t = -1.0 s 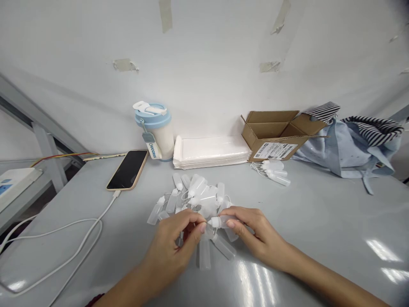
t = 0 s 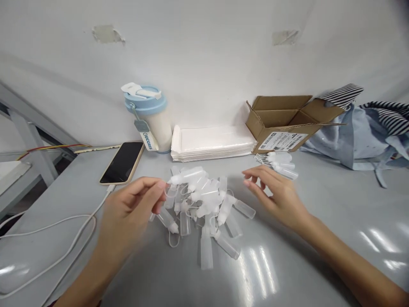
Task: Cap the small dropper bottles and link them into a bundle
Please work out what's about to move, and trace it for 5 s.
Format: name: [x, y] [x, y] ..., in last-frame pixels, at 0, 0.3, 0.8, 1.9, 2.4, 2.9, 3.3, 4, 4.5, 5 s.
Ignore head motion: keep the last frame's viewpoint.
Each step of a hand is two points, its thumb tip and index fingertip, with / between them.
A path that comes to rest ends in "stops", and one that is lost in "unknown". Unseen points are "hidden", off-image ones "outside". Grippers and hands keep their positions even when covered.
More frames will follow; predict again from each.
small translucent dropper bottle: [287, 172] [285, 171] [283, 171] [229, 215] [228, 220] [225, 225] [228, 227] [232, 228] stops
left hand: [165, 184]/[166, 197] [172, 192]/[172, 197] [173, 192]/[173, 195] [198, 218]/[205, 208] [201, 221]/[210, 219] [204, 222]/[209, 224] [206, 231]/[210, 234] [206, 228]/[215, 228] [206, 229]/[219, 228] [207, 232]/[219, 238]
right hand: [248, 184]/[242, 177] [266, 172]/[262, 163] [280, 175]/[280, 169] [232, 215]/[217, 218] [230, 224]/[216, 219] [226, 229]/[214, 228] [230, 232]/[221, 235] [235, 233]/[222, 234] [237, 235]/[223, 234] [237, 238]/[224, 240]

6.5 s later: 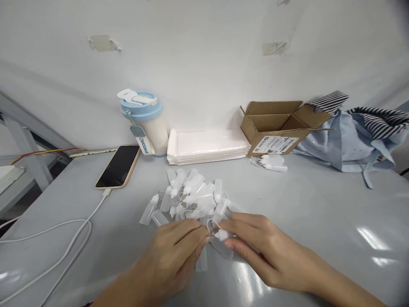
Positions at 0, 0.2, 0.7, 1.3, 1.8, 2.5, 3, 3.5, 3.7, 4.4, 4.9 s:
small translucent dropper bottle: [225, 235] [224, 234] [221, 228] [220, 226] hidden hidden hidden hidden hidden hidden hidden
small translucent dropper bottle: hidden hidden hidden hidden hidden [273, 164] [268, 168] [227, 210] [225, 213] [224, 219] [222, 222]
left hand: [203, 239]/[213, 242] [204, 236]/[214, 237] [200, 229]/[208, 238] [196, 226]/[201, 232] [165, 194]/[161, 214] [170, 199]/[162, 224] [177, 206]/[173, 221] [189, 211]/[194, 215] [188, 211]/[192, 223] [194, 221]/[199, 228] [196, 224]/[199, 237]
right hand: [229, 242]/[223, 248] [226, 241]/[218, 240] [224, 236]/[213, 229] [226, 231]/[214, 219] [274, 172]/[270, 168] [278, 169]/[267, 156] [262, 169]/[257, 163] [225, 217]/[217, 205] [225, 221]/[216, 208] [224, 227]/[215, 213] [224, 232]/[214, 218]

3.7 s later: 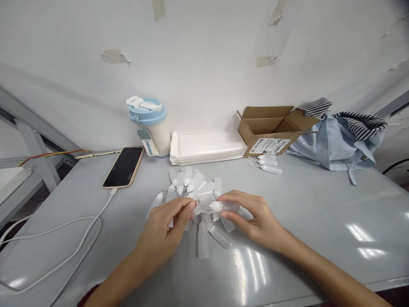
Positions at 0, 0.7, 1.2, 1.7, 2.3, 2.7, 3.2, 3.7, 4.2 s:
small translucent dropper bottle: [224, 206] [224, 211] [222, 214] [220, 217] [220, 216] [219, 216] [220, 213] [219, 216] [215, 205]
left hand: [192, 205]/[196, 216] [197, 214]/[202, 220] [199, 216]/[202, 228] [200, 219]/[204, 229] [197, 215]/[199, 228] [199, 217]/[201, 230] [198, 218]/[209, 212] [199, 219]/[208, 219] [189, 207]/[197, 207]
right hand: [224, 213]/[217, 202] [224, 218]/[216, 207] [224, 222]/[215, 210] [224, 223]/[215, 212] [224, 222]/[215, 211] [225, 222]/[214, 211] [226, 219]/[216, 210] [226, 222]/[216, 211] [228, 212]/[220, 200]

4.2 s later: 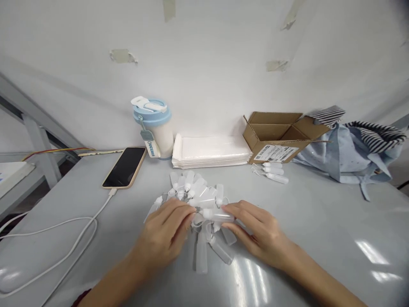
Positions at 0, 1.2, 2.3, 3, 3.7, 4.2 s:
small translucent dropper bottle: [277, 178] [276, 177] [256, 189] [235, 221] [230, 231] [232, 232]
left hand: [189, 215]/[197, 216] [175, 199]/[178, 199] [187, 212]/[192, 210] [195, 223]/[203, 220] [199, 231]/[208, 231] [201, 232]/[210, 230]
right hand: [230, 224]/[222, 210] [281, 182]/[282, 174] [250, 190]/[245, 183] [232, 227]/[224, 217] [227, 237]/[219, 226] [230, 240]/[220, 227]

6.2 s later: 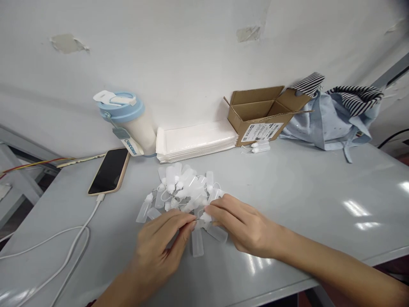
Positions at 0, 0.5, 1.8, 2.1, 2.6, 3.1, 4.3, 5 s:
small translucent dropper bottle: [208, 217] [208, 219] [199, 196] hidden hidden hidden hidden hidden
small translucent dropper bottle: [261, 149] [261, 149] [261, 149] [258, 150] [261, 150] [251, 162] [206, 219] [204, 224]
left hand: [192, 221]/[199, 223] [195, 222]/[203, 226] [173, 209]/[178, 209] [161, 200]/[156, 190] [170, 214]/[173, 212] [176, 213]/[182, 213] [192, 222]/[201, 226] [195, 227]/[201, 234]
right hand: [222, 216]/[205, 211] [221, 218]/[205, 214] [225, 191]/[221, 173] [261, 152]/[255, 145] [265, 155]/[259, 148] [242, 164]/[242, 163] [215, 220]/[204, 216] [218, 221]/[204, 221]

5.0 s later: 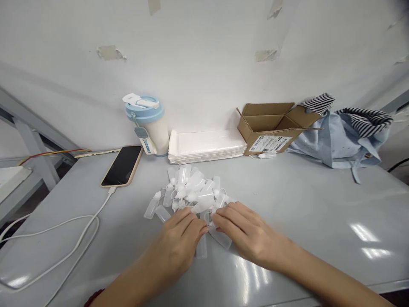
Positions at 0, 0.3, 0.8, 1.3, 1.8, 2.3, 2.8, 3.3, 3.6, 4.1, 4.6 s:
small translucent dropper bottle: [268, 155] [268, 155] [268, 155] [268, 155] [268, 155] [268, 158] [209, 183] [203, 207] [210, 206] [212, 205] [212, 210]
left hand: [203, 227]/[208, 236] [203, 229]/[207, 242] [201, 222]/[208, 226] [201, 227]/[209, 234] [177, 193]/[176, 191] [179, 199]/[179, 198] [184, 206]/[187, 196] [186, 208]/[193, 208] [190, 213]/[198, 214] [191, 214]/[200, 215] [192, 220]/[202, 219]
right hand: [226, 224]/[212, 222] [225, 229]/[210, 226] [222, 225]/[211, 217] [223, 228]/[210, 218] [263, 163]/[260, 154] [280, 167]/[269, 157] [239, 188]/[227, 179] [233, 207]/[216, 195] [234, 209]/[216, 195] [235, 211]/[214, 198] [231, 214]/[214, 205]

